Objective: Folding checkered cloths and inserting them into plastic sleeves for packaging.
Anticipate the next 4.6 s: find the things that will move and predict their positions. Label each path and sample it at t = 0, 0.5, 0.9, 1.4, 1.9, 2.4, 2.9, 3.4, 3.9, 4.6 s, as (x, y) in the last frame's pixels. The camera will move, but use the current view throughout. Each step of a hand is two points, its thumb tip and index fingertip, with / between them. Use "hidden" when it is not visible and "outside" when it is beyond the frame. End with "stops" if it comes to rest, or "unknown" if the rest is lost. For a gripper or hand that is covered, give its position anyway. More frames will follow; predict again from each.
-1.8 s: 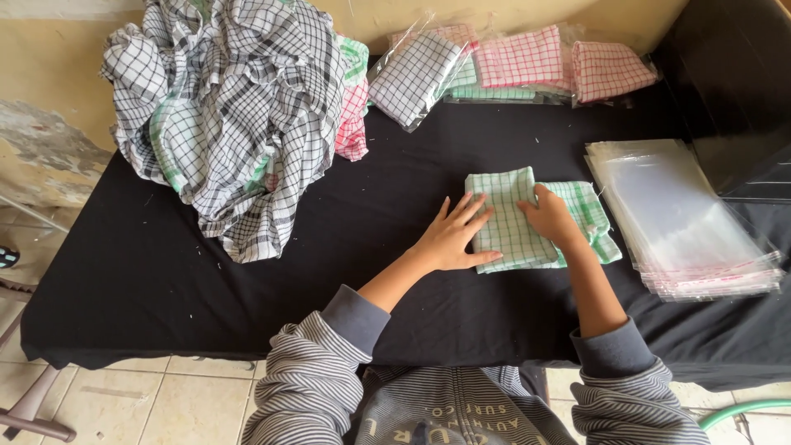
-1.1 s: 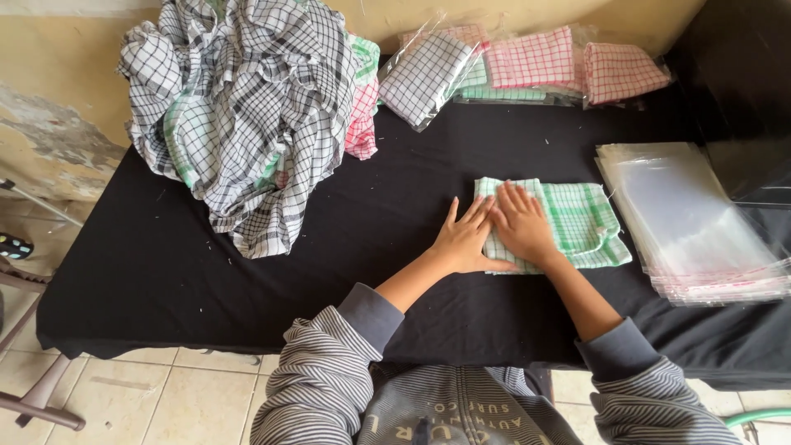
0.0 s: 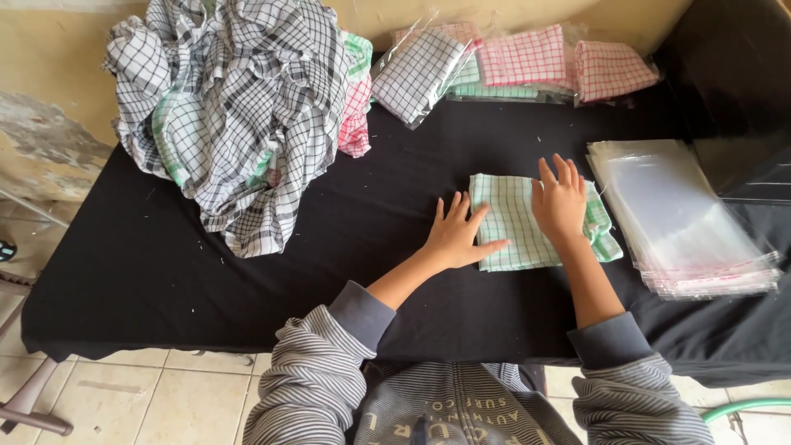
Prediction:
green and white checkered cloth: (539, 222) (522, 220) (504, 203) (513, 205) (523, 212) (514, 213) (515, 214) (498, 213) stops
left hand: (508, 245)/(486, 205) (481, 220)/(475, 190) (489, 208)/(478, 170) (513, 244)/(508, 209) (513, 249)/(503, 217) (515, 250)/(495, 212) (517, 249)/(501, 211) (474, 232)/(467, 198) (481, 228)/(492, 212) (483, 228)/(493, 212)
right hand: (534, 182)/(542, 161) (486, 192)/(487, 180) (522, 184)/(486, 171) (522, 167)/(501, 183) (558, 177)/(566, 160) (504, 203)/(506, 178) (503, 205)/(509, 175) (497, 211)/(494, 186) (662, 222)/(666, 221) (667, 195)/(671, 194)

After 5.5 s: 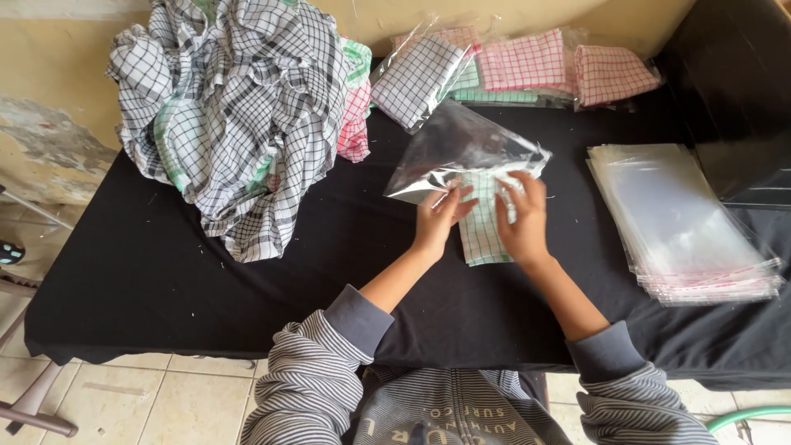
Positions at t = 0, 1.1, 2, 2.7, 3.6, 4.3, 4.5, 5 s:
green and white checkered cloth: (494, 218) (494, 218) (496, 219) (523, 229) (504, 228) (501, 233) (498, 228) (490, 214)
clear plastic sleeve: (466, 153) (457, 159) (442, 162) (426, 155) (448, 149) (467, 150) (461, 152) (448, 165)
left hand: (457, 187)/(458, 177) (473, 196)/(462, 180) (431, 168)/(428, 158) (422, 162)/(418, 149) (479, 199)/(469, 168) (484, 216)/(481, 176) (486, 209)/(483, 179) (472, 190)/(463, 175)
right hand: (499, 196)/(496, 181) (511, 190)/(494, 188) (503, 190)/(514, 194) (528, 198)/(526, 179) (541, 182)/(527, 183) (515, 189)/(505, 188) (523, 183)/(506, 186) (506, 211)/(503, 194)

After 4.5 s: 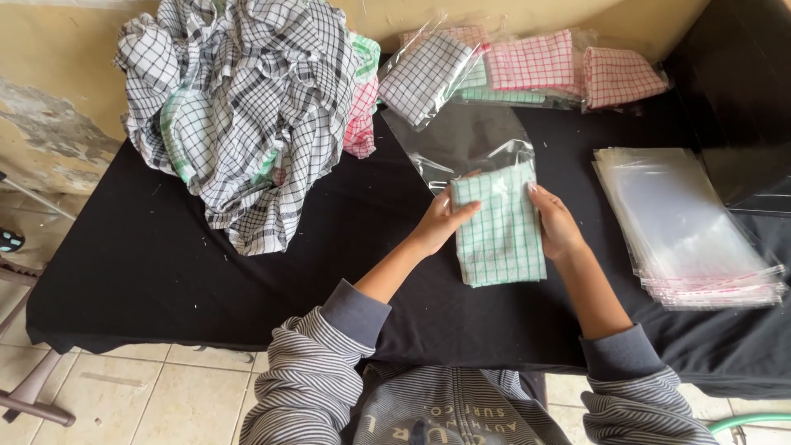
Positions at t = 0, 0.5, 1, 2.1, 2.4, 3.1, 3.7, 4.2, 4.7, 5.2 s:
green and white checkered cloth: (498, 225) (491, 211) (477, 195) (464, 213) (466, 217) (459, 246) (470, 202) (549, 157) (575, 85) (587, 83)
clear plastic sleeve: (463, 148) (450, 161) (445, 178) (473, 217) (475, 217) (471, 240) (473, 193) (553, 153) (575, 83) (584, 75)
left hand: (487, 206)/(484, 177) (473, 187)/(465, 173) (459, 182)/(455, 178) (530, 280)/(539, 294) (460, 215)/(466, 181) (449, 217)/(437, 195) (450, 200)/(444, 179) (416, 160)/(419, 155) (421, 165)/(421, 159) (421, 173)/(422, 164)
right hand: (524, 182)/(507, 184) (506, 208)/(504, 192) (518, 204)/(526, 191) (569, 180)/(566, 171) (466, 220)/(480, 184) (469, 254)/(458, 208) (504, 198)/(541, 180) (565, 150)/(579, 136) (548, 109)/(572, 98) (569, 131)/(599, 109)

